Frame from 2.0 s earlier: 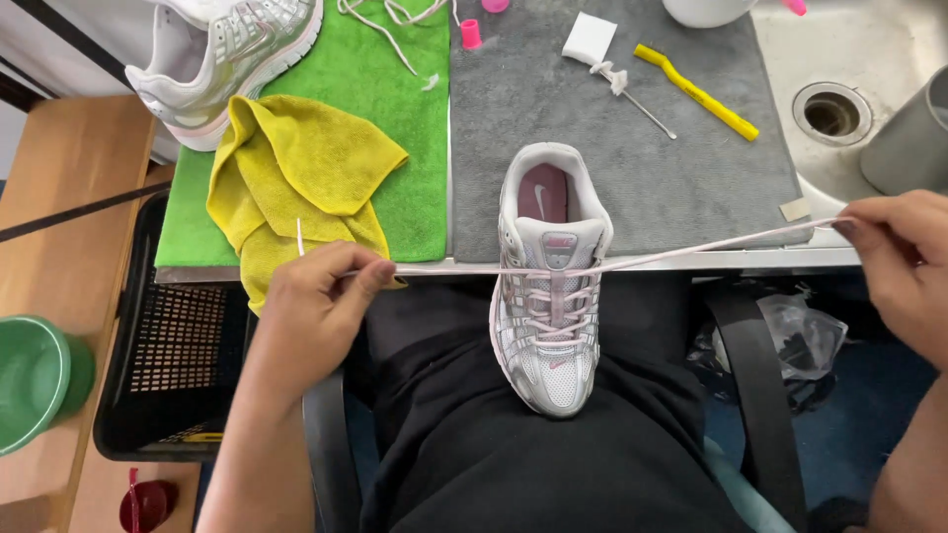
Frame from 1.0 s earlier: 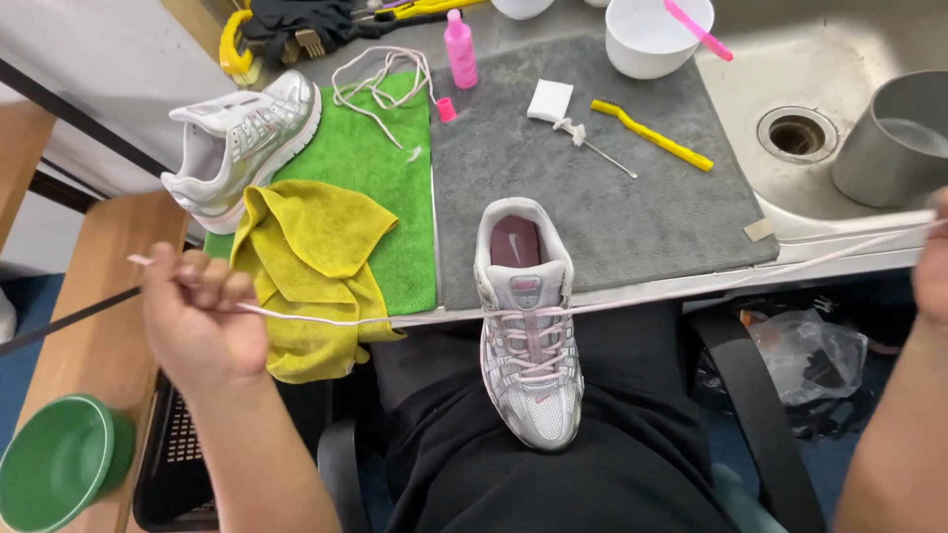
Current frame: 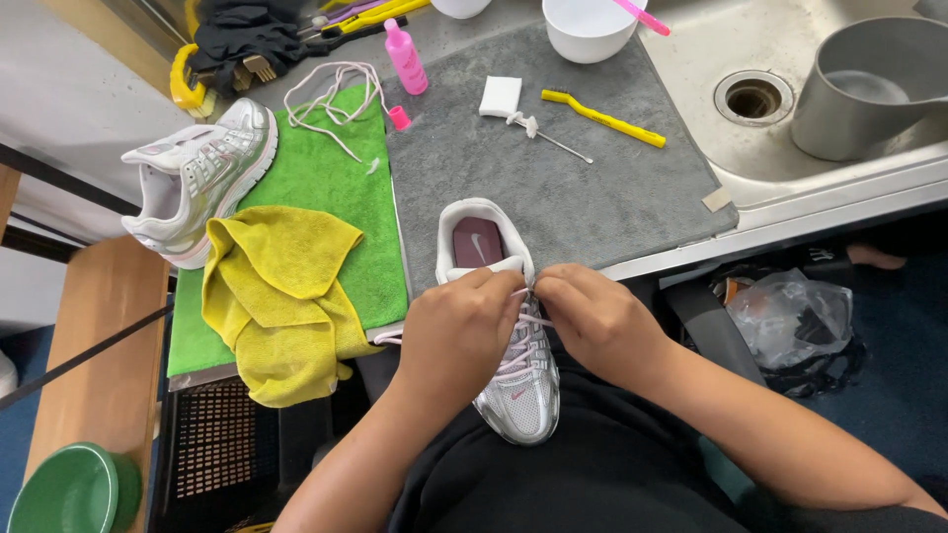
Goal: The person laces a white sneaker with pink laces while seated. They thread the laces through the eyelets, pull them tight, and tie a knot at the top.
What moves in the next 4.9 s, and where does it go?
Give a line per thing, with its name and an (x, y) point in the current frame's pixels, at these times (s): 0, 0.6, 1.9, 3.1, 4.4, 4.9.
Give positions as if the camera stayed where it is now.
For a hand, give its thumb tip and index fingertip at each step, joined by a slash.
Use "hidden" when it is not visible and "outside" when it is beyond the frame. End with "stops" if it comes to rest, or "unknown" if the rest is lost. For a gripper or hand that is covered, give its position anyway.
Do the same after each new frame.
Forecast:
white and silver sneaker: (507, 326) (499, 328) (476, 327) (446, 338) (499, 325) (498, 323)
pale pink shoelace: (521, 326) (517, 326) (481, 316) (451, 337) (515, 329) (508, 328)
left hand: (517, 290)/(519, 281) (496, 293)/(503, 284) (427, 271)/(432, 271) (366, 319)/(372, 310) (521, 303)/(522, 299) (496, 308)/(483, 299)
right hand: (547, 289)/(529, 288) (545, 280)/(521, 284) (529, 290)/(523, 293) (605, 245)/(584, 243) (535, 296)/(525, 295) (530, 291)/(512, 298)

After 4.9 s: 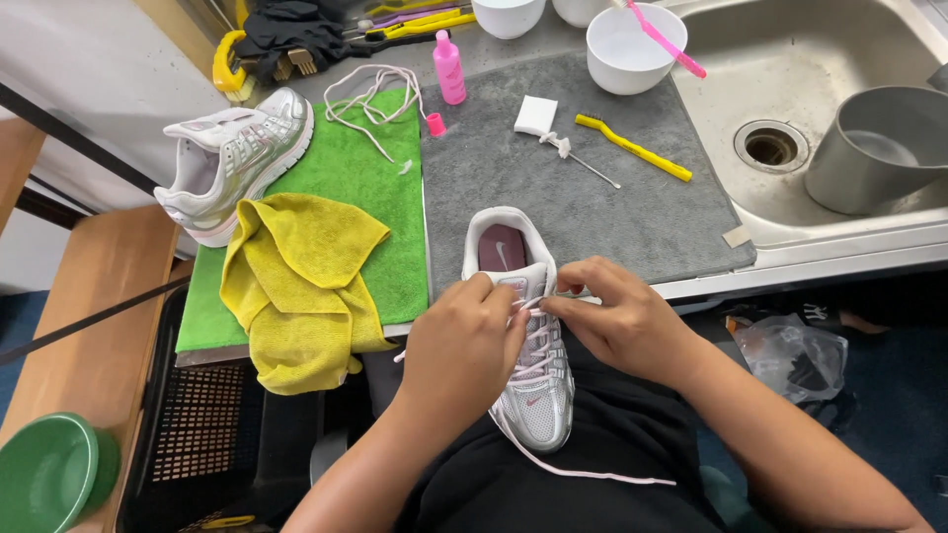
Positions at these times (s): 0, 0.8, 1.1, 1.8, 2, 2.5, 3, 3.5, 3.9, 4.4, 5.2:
white and silver sneaker: (524, 329) (520, 329) (502, 326) (447, 353) (472, 344) (480, 344) (475, 346) (482, 343) stops
pale pink shoelace: (533, 335) (526, 331) (504, 323) (450, 346) (476, 336) (416, 335) (482, 359) (488, 359) (481, 356) (484, 359) (518, 310)
left hand: (524, 314)/(510, 304) (514, 293)/(501, 294) (446, 308)/(462, 305) (22, 430)/(28, 412) (38, 382)/(8, 392) (25, 385)/outside (450, 333)/(452, 330) (461, 331)/(456, 335) (458, 324)/(445, 310) (454, 321)/(463, 291) (466, 317)/(455, 308)
right hand: (559, 301)/(541, 305) (546, 302)/(534, 296) (559, 251)/(571, 249) (797, 216)/(770, 212) (813, 184)/(821, 190) (476, 332)/(477, 323) (478, 299)/(470, 303) (476, 301)/(464, 309) (476, 305)/(471, 314) (470, 309)/(473, 317) (831, 164)/(819, 167)

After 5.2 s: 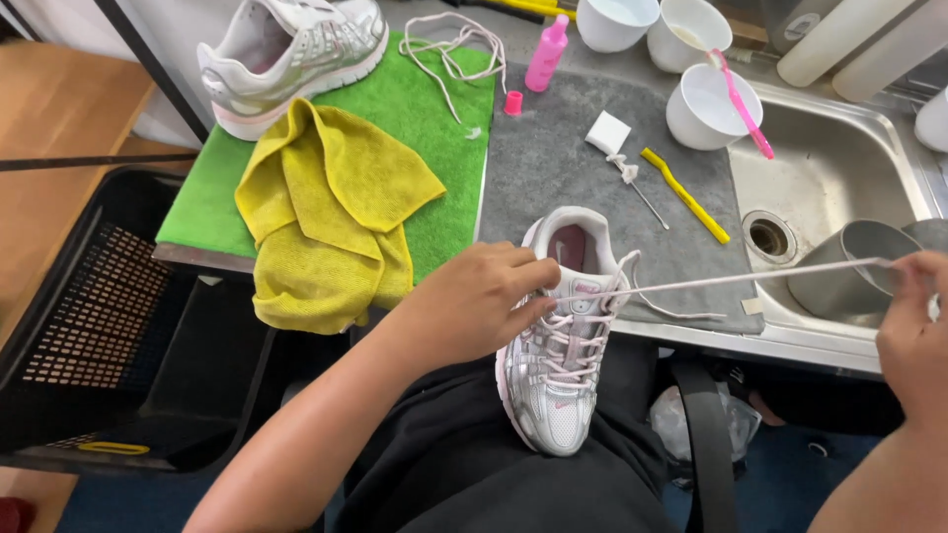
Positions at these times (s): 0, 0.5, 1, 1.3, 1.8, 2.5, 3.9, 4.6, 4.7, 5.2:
white and silver sneaker: (563, 332) (583, 333) (583, 336) (595, 336) (594, 342) (621, 343) (583, 328) stops
pale pink shoelace: (578, 314) (589, 332) (593, 329) (595, 327) (623, 327) (674, 259) (588, 322) (612, 372) stops
left hand: (553, 306)/(542, 294) (558, 317)/(546, 319) (561, 316)/(573, 305) (577, 303)/(594, 280) (595, 298)/(605, 282) (634, 321)/(635, 307) (591, 354)/(604, 336) stops
right hand: (891, 274)/(881, 273) (609, 313)/(623, 295) (647, 301)/(653, 314) (640, 314)/(654, 268) (683, 333)/(707, 358) (738, 178)/(725, 237) (634, 287)/(600, 312) (596, 299)/(608, 313) (599, 310)/(620, 320) (607, 305)/(614, 320)

